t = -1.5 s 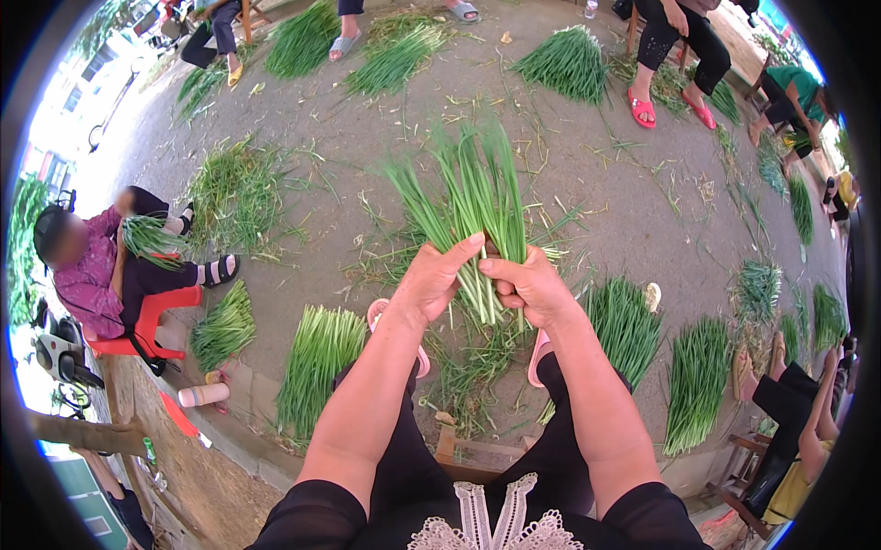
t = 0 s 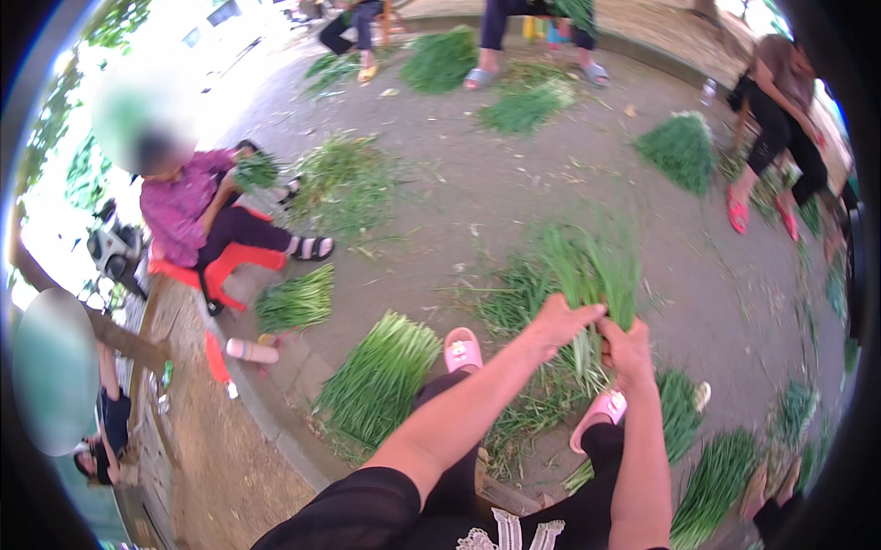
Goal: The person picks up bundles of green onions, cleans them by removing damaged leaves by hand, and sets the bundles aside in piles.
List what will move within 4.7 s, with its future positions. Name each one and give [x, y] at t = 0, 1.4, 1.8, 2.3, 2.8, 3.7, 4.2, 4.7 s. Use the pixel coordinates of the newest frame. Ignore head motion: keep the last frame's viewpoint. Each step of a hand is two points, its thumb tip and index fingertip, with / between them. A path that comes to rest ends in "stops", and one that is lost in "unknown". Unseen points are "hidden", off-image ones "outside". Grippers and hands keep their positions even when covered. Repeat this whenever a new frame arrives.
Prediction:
bunch of green onions: [592, 282] [579, 261] [582, 256] [591, 274] [619, 280] [612, 279] [597, 269] [595, 268]
left hand: [599, 310]/[599, 305] [609, 298]/[603, 296] [607, 298]/[606, 293] [603, 304]/[604, 302] [576, 288]/[572, 287] [598, 299]/[593, 293] [593, 298]/[588, 291] [587, 291]/[583, 285]
right hand: [599, 319]/[601, 325] [625, 308]/[629, 316] [627, 304]/[617, 296] [606, 315]/[605, 307] [616, 304]/[616, 307] [611, 313]/[604, 312] [604, 313]/[602, 315] [610, 309]/[606, 311]

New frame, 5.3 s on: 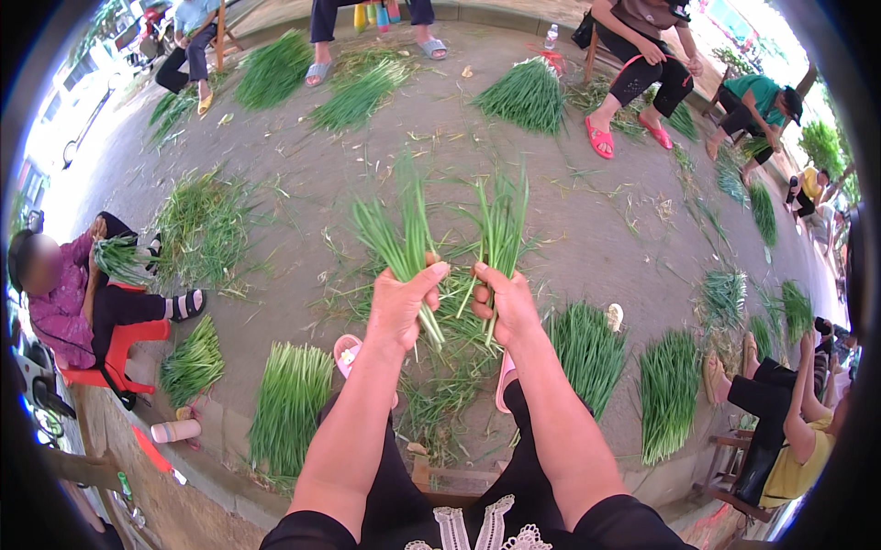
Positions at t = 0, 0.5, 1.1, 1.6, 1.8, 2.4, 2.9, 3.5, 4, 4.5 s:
bunch of green onions: [447, 236] [356, 246] [446, 240] [445, 238] [451, 235] [454, 232] [452, 241] [447, 236] [442, 228] [432, 228]
left hand: [440, 268]/[431, 261] [380, 275]/[377, 276] [434, 265]/[445, 259] [447, 268]/[456, 260] [451, 271]/[453, 262] [457, 273]/[461, 269] [456, 270]/[462, 273] [449, 264]/[458, 267] [405, 247]/[401, 218] [412, 248]/[412, 222]
right hand: [480, 265]/[482, 269] [565, 245]/[560, 245] [476, 276]/[476, 274] [458, 294]/[461, 289] [467, 287]/[468, 285] [477, 281]/[470, 276] [460, 295]/[456, 283] [459, 304]/[455, 288] [492, 299]/[492, 286] [493, 305]/[490, 292]

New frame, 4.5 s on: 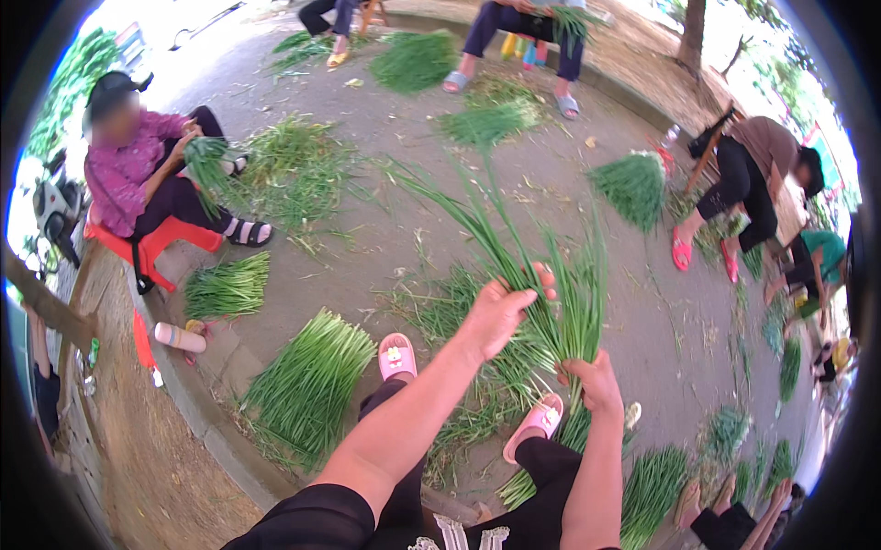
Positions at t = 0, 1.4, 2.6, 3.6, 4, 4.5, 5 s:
bunch of green onions: [548, 282] [498, 274] [476, 273] [503, 277] [510, 284] [484, 284] [478, 277]
left hand: [532, 293]/[539, 270] [549, 302]/[549, 290] [561, 311]/[556, 295] [551, 307]/[551, 292] [530, 301]/[530, 286] stops
right hand: [565, 365]/[566, 353] [615, 333]/[592, 324] [558, 337]/[557, 357] [581, 336]/[571, 335] [584, 327]/[574, 338] [540, 328]/[533, 347] [546, 330]/[535, 338]

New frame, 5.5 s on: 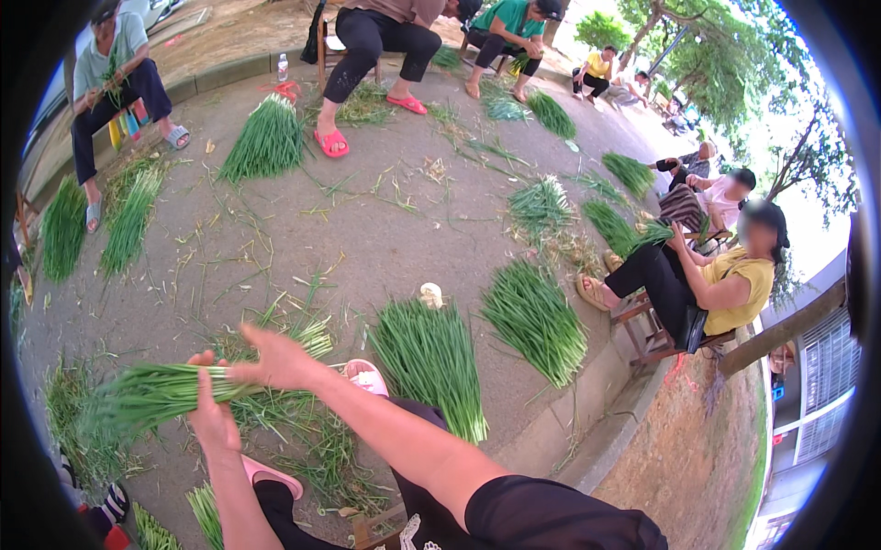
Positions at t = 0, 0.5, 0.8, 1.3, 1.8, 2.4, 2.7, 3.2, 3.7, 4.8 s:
bunch of green onions: [158, 392] [169, 363] [145, 373] [167, 353] [177, 345] [170, 348] [165, 356] [172, 392] [182, 390] [197, 395]
left hand: [197, 373]/[192, 358] [198, 367]/[202, 349] [167, 371]/[177, 355] [206, 381]/[218, 368] [217, 375]/[230, 365] [206, 367]/[217, 353] [193, 367]/[200, 351] [143, 386]/[145, 373] [124, 401]/[124, 381] [114, 404]/[111, 384]
right hand: [237, 361]/[246, 323] [253, 420]/[270, 416] [268, 431]/[279, 420] [236, 343]/[236, 346] [261, 301]/[261, 313] [253, 432]/[247, 386] [246, 433]/[244, 411] [285, 403]/[278, 390] [295, 388]/[288, 373] [315, 389]/[317, 377]

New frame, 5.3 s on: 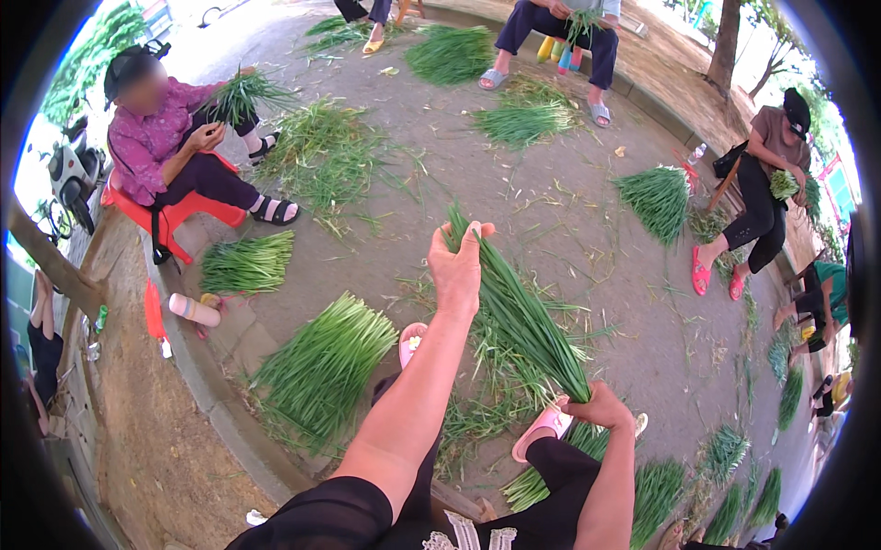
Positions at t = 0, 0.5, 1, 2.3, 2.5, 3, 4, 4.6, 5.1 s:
bunch of green onions: [523, 309] [511, 312] [513, 314] [527, 319] [539, 319] [635, 297] [545, 298] [545, 306] [567, 308]
left hand: [472, 224]/[467, 222] [448, 222]/[460, 217] [445, 227]/[448, 227] [447, 240]/[453, 235] [434, 237]/[438, 234] [530, 367]/[535, 339] [525, 243]/[535, 231] [502, 231]/[517, 223] [503, 241]/[505, 237]
right hand: [565, 409]/[573, 406] [559, 410]/[565, 407] [559, 411]/[564, 407] [585, 408]/[591, 401] [597, 411]/[603, 406] [605, 377]/[609, 379] [584, 389]/[590, 379] [594, 394]/[598, 382] [615, 389]/[621, 383]

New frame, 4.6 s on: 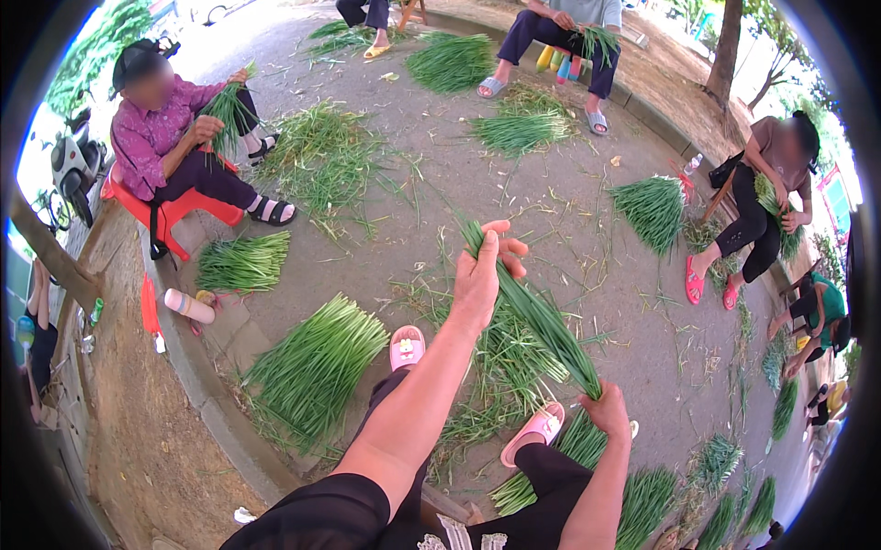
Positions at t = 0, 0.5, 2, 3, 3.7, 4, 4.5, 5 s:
bunch of green onions: [534, 309] [556, 312] [566, 358] [569, 478] hidden hidden hidden hidden
left hand: [492, 233]/[507, 226] [494, 243]/[496, 240] [467, 245]/[461, 247] [481, 267]/[477, 262] [495, 272]/[490, 262] [502, 270]/[500, 263] [481, 271]/[489, 263] [471, 272]/[479, 264]
right hand: [583, 398]/[588, 387] [605, 394]/[611, 389] [647, 423]/[643, 408] [525, 500]/[528, 503] [521, 507]/[525, 513] [582, 472]/[590, 475] [529, 395]/[546, 380] [504, 400]/[515, 394]

